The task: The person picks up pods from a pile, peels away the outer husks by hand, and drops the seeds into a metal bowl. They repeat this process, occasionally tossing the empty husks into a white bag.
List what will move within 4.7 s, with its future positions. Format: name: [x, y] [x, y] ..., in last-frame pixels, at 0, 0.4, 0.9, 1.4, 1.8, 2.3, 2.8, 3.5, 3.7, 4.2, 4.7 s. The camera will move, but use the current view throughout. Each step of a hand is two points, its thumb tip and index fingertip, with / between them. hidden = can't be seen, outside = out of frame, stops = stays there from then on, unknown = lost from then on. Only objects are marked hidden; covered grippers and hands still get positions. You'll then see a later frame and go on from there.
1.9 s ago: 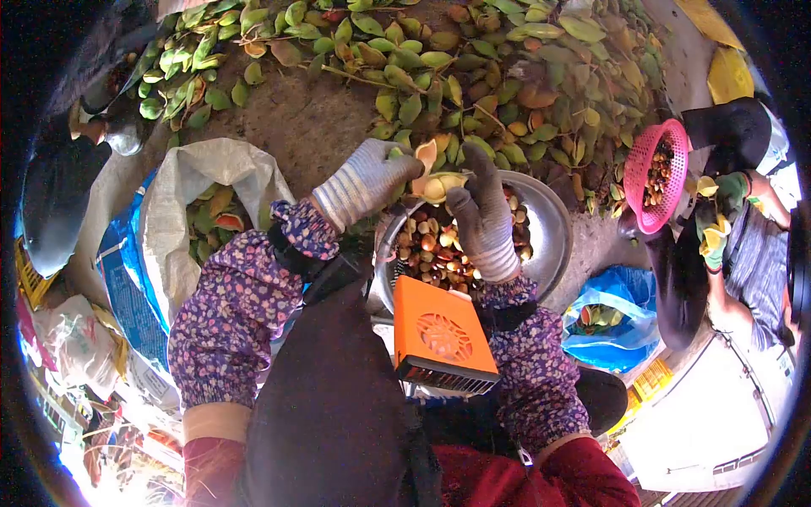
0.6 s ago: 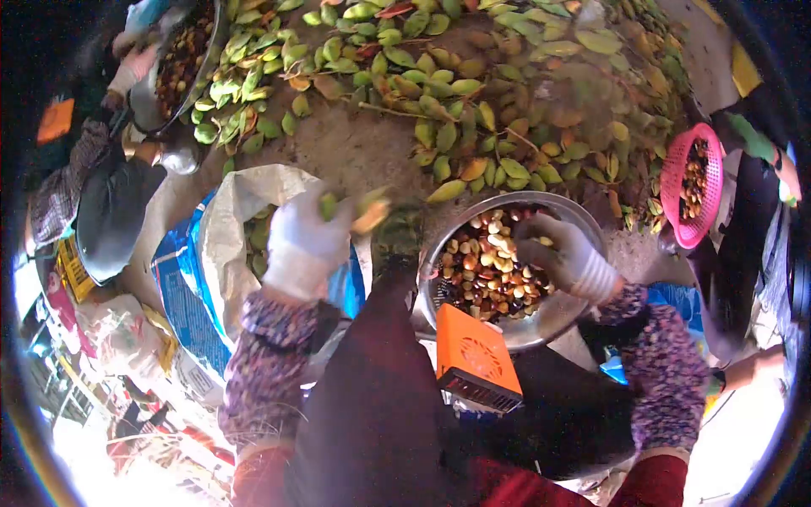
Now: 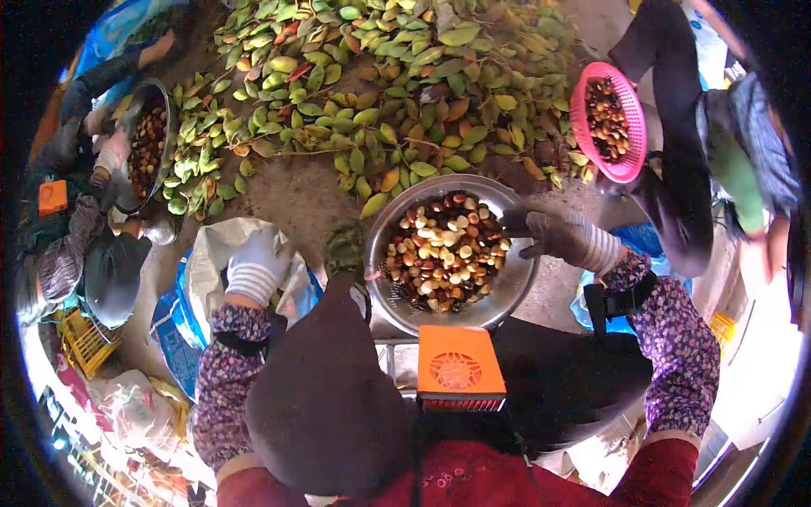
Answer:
yellow-green pod: [374, 205] [374, 205] [410, 190] [473, 167] [505, 199] [495, 208] [497, 202] [480, 201] [488, 197] [490, 200] [484, 208]
left hand: [289, 246]/[275, 233] [357, 214]/[349, 199] [372, 200]/[370, 196] [465, 181]/[462, 151] [496, 205]/[502, 188] [483, 214]/[480, 208] [487, 214]/[482, 205] [477, 212]/[474, 201] [481, 206]/[479, 202] [484, 202]/[480, 198] [469, 213]/[473, 219]
right hand: [532, 220]/[508, 214] [737, 303]/[719, 281] [520, 233]/[528, 220] [518, 188]/[508, 183] [524, 186]/[505, 195] [512, 198]/[498, 198] [518, 198]/[500, 196] [486, 193]/[477, 195] [492, 187]/[486, 192] [499, 189]/[485, 192] [496, 198]/[487, 195]

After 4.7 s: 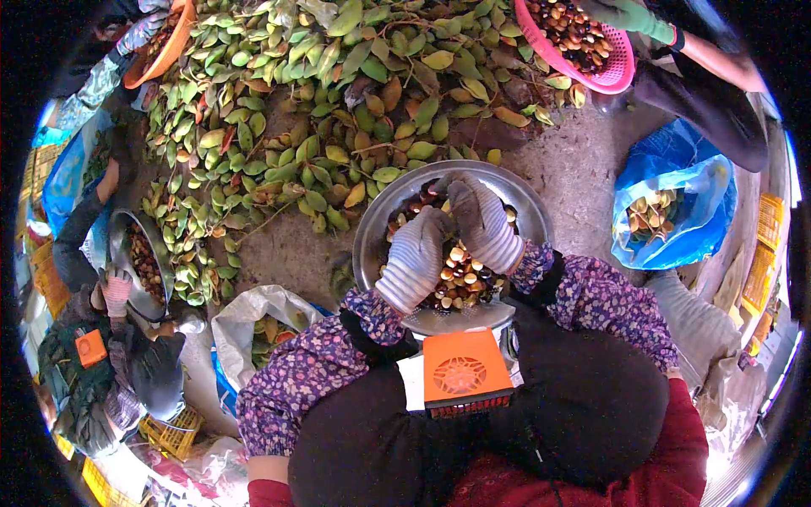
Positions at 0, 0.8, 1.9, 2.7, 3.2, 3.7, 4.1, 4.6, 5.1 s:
yellow-green pod: [447, 207] [438, 228] [442, 193] [446, 221] [421, 220] [396, 219] [377, 219] [316, 256] hidden
left hand: [433, 220]/[444, 220] [424, 207]/[427, 215] [442, 212]/[427, 193] [427, 198]/[446, 196] [438, 209]/[441, 185] [460, 235]/[468, 212] [350, 184]/[371, 189] [316, 237]/[314, 231] [288, 343]/[287, 346]
right hand: [453, 193]/[444, 191] [458, 223]/[449, 194] [444, 205]/[447, 187] [459, 203]/[448, 204] [441, 212]/[426, 210] [453, 228]/[445, 211] [459, 201]/[450, 218] [460, 232]/[450, 213] [469, 242]/[454, 227]

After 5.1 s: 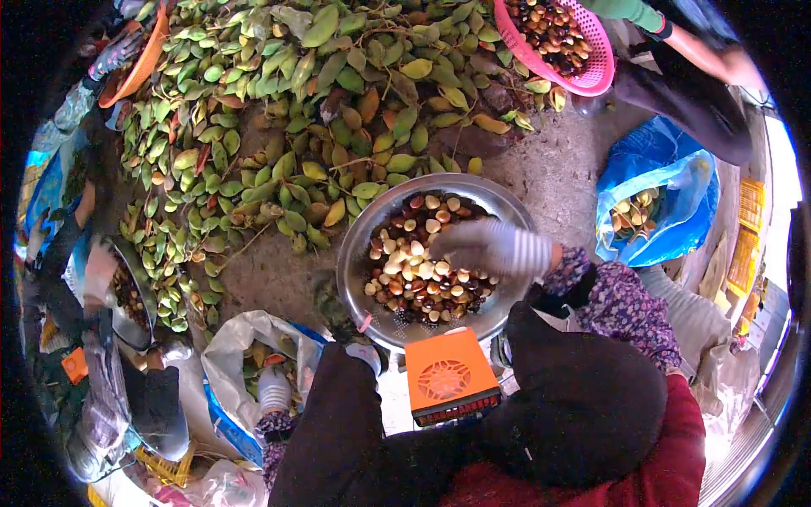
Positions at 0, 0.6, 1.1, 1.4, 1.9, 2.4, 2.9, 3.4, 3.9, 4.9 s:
metal colander bowl of seeds: [435, 262] [435, 262] [436, 258] [415, 232] [423, 257] [427, 251] [427, 251] [431, 254] [397, 220] [394, 206]
slender yellow-green pod: hidden hidden hidden hidden hidden hidden hidden hidden [528, 114] [307, 289]
left hand: [276, 366]/[276, 368] [276, 324]/[267, 314] [358, 276]/[350, 283] [326, 238]/[321, 246] [348, 298]/[344, 302] [358, 174]/[403, 190] [288, 102]/[333, 87] [350, 251]/[342, 244] [304, 200]/[294, 203] [265, 304]/[291, 287]
right hand: [455, 260]/[439, 244] [468, 120]/[460, 103] [476, 116]/[463, 101] [485, 103]/[484, 84] [495, 164]/[486, 156] [440, 150]/[420, 155] [455, 91]/[441, 81] [517, 100]/[514, 81] [562, 100]/[532, 114] [321, 301]/[299, 277]

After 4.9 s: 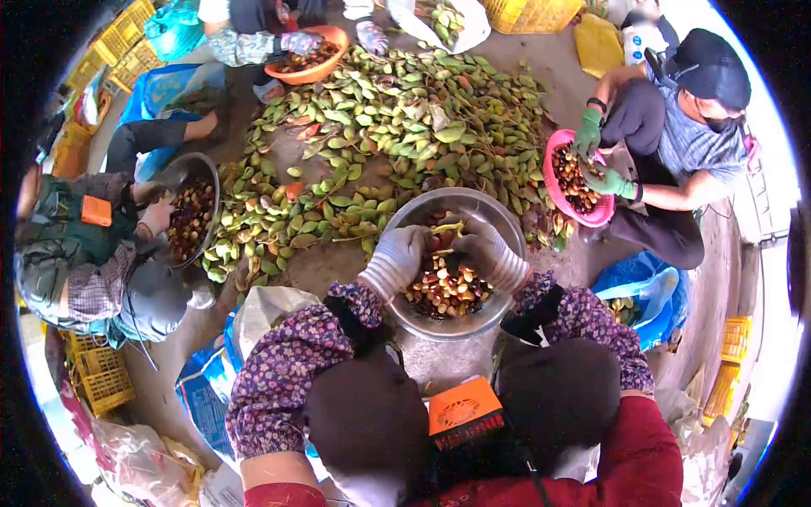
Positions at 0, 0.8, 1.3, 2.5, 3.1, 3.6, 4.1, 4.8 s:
slender yellow-green pod: [446, 232] [469, 236] [450, 245] [411, 251] [428, 249] [459, 203] hidden hidden
cluster of green pods on a stem: hidden hidden hidden hidden [505, 177] [483, 185] [460, 211] [453, 235]
left hand: [423, 228]/[428, 235] [465, 209]/[471, 219] [440, 220]/[453, 230] [417, 226]/[423, 224] [440, 229]/[442, 230] [477, 200]/[472, 173] [462, 218]/[456, 211] [440, 232]/[442, 232]
right hand: [455, 236]/[442, 227] [479, 235]/[475, 216] [460, 266]/[454, 236] [490, 174]/[492, 158] [510, 171]/[497, 176] [510, 180]/[483, 178] [464, 204]/[456, 215] [456, 242]/[450, 228]

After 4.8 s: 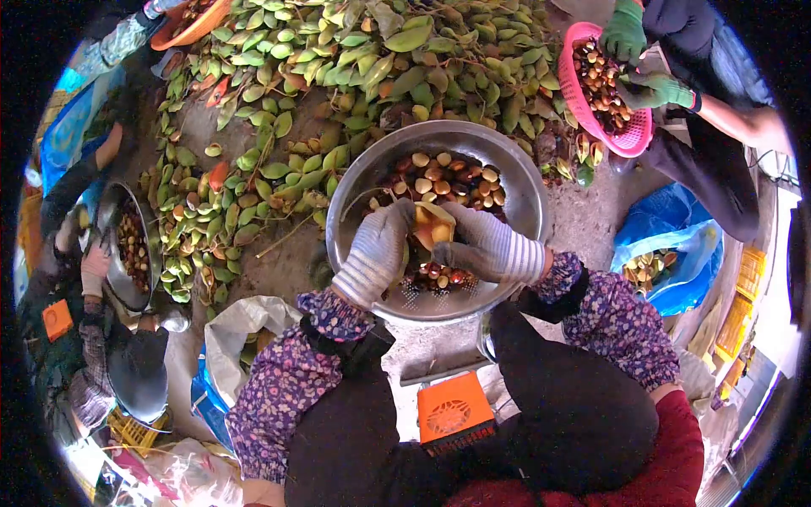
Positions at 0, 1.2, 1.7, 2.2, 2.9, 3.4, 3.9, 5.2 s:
slender yellow-green pod: hidden [376, 250] [382, 250] [407, 279] [417, 263] [406, 264] hidden [392, 271]
cluster of green pods on a stem: [431, 224] [404, 203] [417, 205] [431, 205] [434, 213] [423, 209] [420, 195] [403, 208]
left hand: [410, 218]/[414, 213] [357, 188]/[388, 177] [367, 189]/[391, 180] [430, 222]/[427, 206] [416, 216]/[417, 219] [391, 204]/[399, 206] [414, 213]/[406, 206] [377, 204]/[413, 210]
right hand: [435, 252]/[424, 216] [461, 242]/[455, 226] [460, 200]/[455, 200] [458, 184]/[444, 198] [450, 220]/[443, 200] [450, 216]/[447, 181] [428, 223]/[427, 205] [458, 208]/[457, 211]

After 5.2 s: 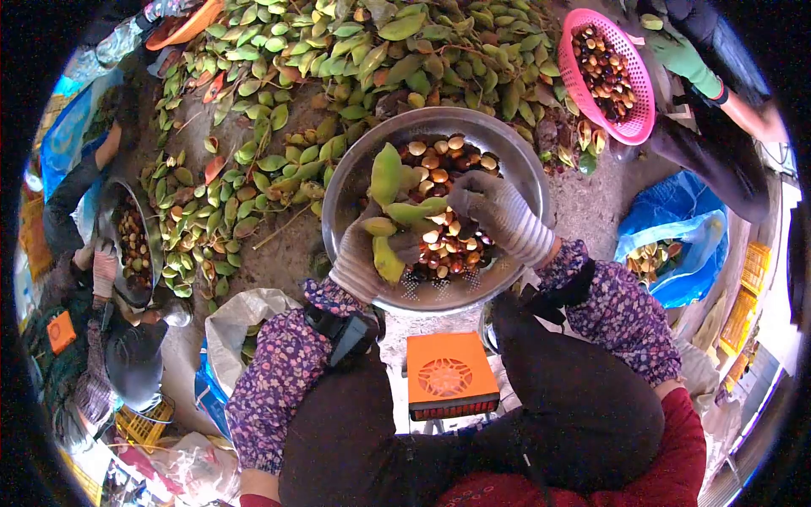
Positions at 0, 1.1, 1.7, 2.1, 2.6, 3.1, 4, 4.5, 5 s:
slender yellow-green pod: [387, 260] [410, 283] [410, 275] [398, 272] [397, 284] hidden hidden hidden [387, 254]
cluster of green pods on a stem: [397, 196] [419, 217] [420, 207] [408, 204] [418, 216] [407, 188] [419, 187] [417, 182] [391, 184]
left hand: [370, 193]/[408, 198] [430, 223]/[447, 219] [443, 226]/[437, 206] [423, 210]/[421, 204] [425, 222]/[428, 222] [413, 197]/[411, 188] [411, 197]/[414, 188] [401, 201]/[400, 188] [382, 191]/[395, 193]
right hand: [453, 195]/[453, 198] [435, 219]/[436, 209] [445, 199]/[436, 205] [436, 220]/[423, 204] [447, 221]/[440, 202] [431, 215]/[422, 220] [430, 237]/[428, 211] [413, 229]/[416, 210] [452, 202]/[447, 217]

